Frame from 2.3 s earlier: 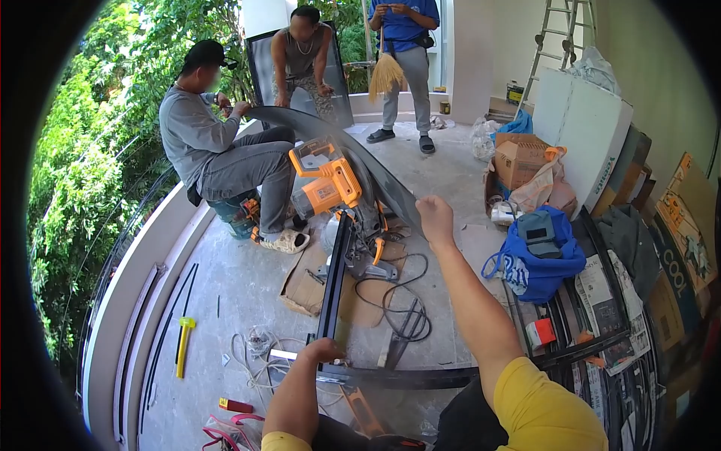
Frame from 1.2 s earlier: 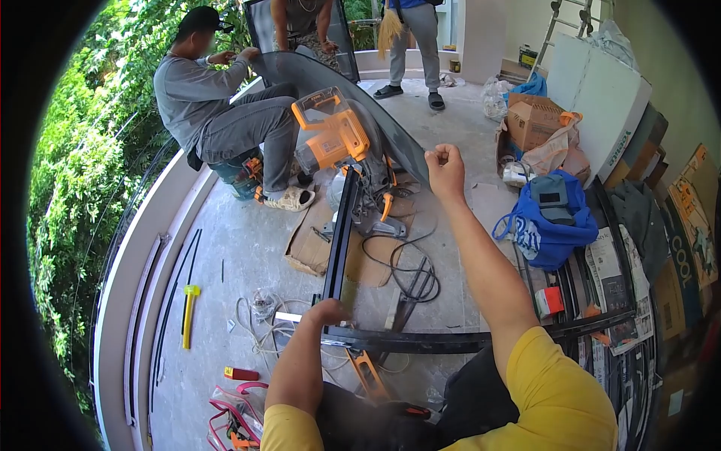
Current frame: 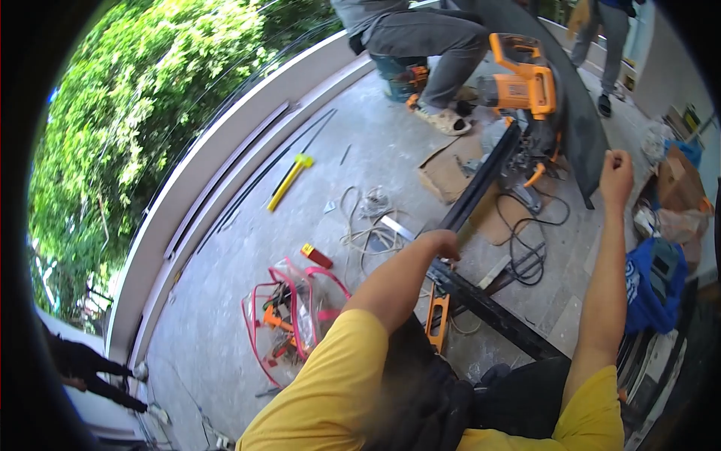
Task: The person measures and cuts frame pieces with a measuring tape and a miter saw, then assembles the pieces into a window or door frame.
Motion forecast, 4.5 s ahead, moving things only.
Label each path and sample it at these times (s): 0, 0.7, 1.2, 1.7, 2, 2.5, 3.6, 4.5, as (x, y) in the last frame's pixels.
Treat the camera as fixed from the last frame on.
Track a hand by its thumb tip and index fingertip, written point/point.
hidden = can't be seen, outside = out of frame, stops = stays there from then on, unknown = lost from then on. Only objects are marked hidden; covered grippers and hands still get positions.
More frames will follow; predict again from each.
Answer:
dark mesh screen sheet: (569, 90) (562, 84) (570, 87) (570, 82) (572, 87) (576, 102) (578, 109) (576, 109)
right hand: (609, 151)/(612, 155) (608, 152)/(613, 161) (609, 155)/(613, 167) (614, 154)/(617, 160) (613, 154)/(617, 161) (615, 161)/(619, 166) (610, 178)/(616, 175) (612, 175)/(613, 172)

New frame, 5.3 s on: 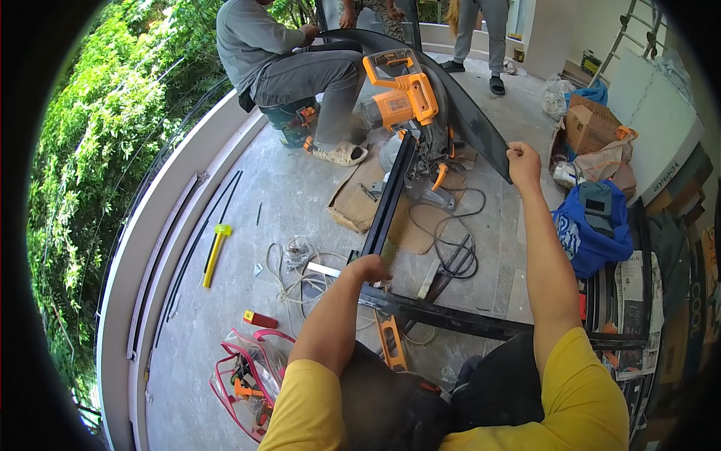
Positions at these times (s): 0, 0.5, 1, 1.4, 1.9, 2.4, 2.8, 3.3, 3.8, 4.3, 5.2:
dark mesh screen sheet: (447, 92) (449, 92) (448, 90) (445, 89) (446, 88) (448, 86) (448, 87) (460, 93) (455, 69) (444, 57) (423, 30)
right hand: (509, 150)/(510, 146) (511, 149)/(512, 144) (513, 149)/(514, 143) (514, 149)/(515, 143) (526, 153)/(527, 148) (528, 153)/(528, 148) (525, 151)/(525, 147) (535, 151)/(550, 141) (517, 154)/(520, 147) (506, 158)/(508, 152) (491, 174)/(492, 170)

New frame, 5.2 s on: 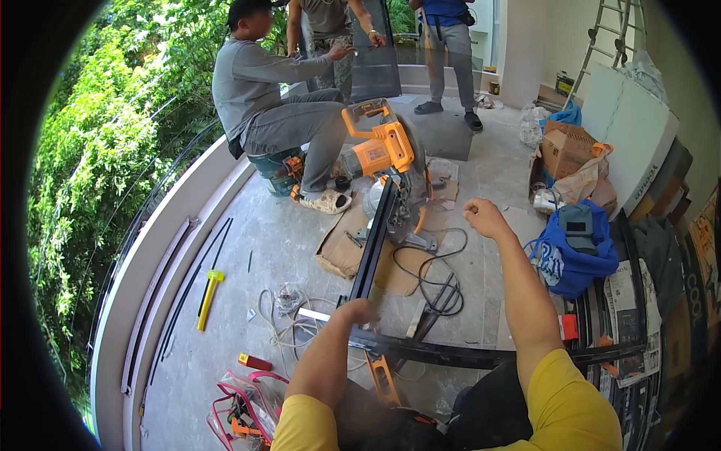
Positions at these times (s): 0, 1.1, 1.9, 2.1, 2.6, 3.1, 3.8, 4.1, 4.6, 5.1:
black aluminum window frame: (446, 354) (443, 355) (444, 354) (443, 355) (444, 354) (445, 355) (476, 356) (502, 350) (495, 360) (487, 364)
left hand: (377, 319)/(370, 320) (377, 321)/(368, 318) (378, 323)/(371, 318) (377, 320)/(370, 321) (376, 320)/(369, 321) (360, 319)/(352, 319) (412, 353)/(420, 321) (423, 355)/(425, 336) (425, 367)/(425, 349) (406, 376)/(403, 353)
right hand: (465, 214)/(466, 210) (472, 289)/(476, 289) (471, 287)/(475, 289) (469, 288)/(475, 290) (469, 288)/(475, 289) (470, 290)/(478, 288) (483, 366)/(487, 350) (513, 349)/(517, 334) (612, 344)/(602, 333) (616, 338)/(609, 332)

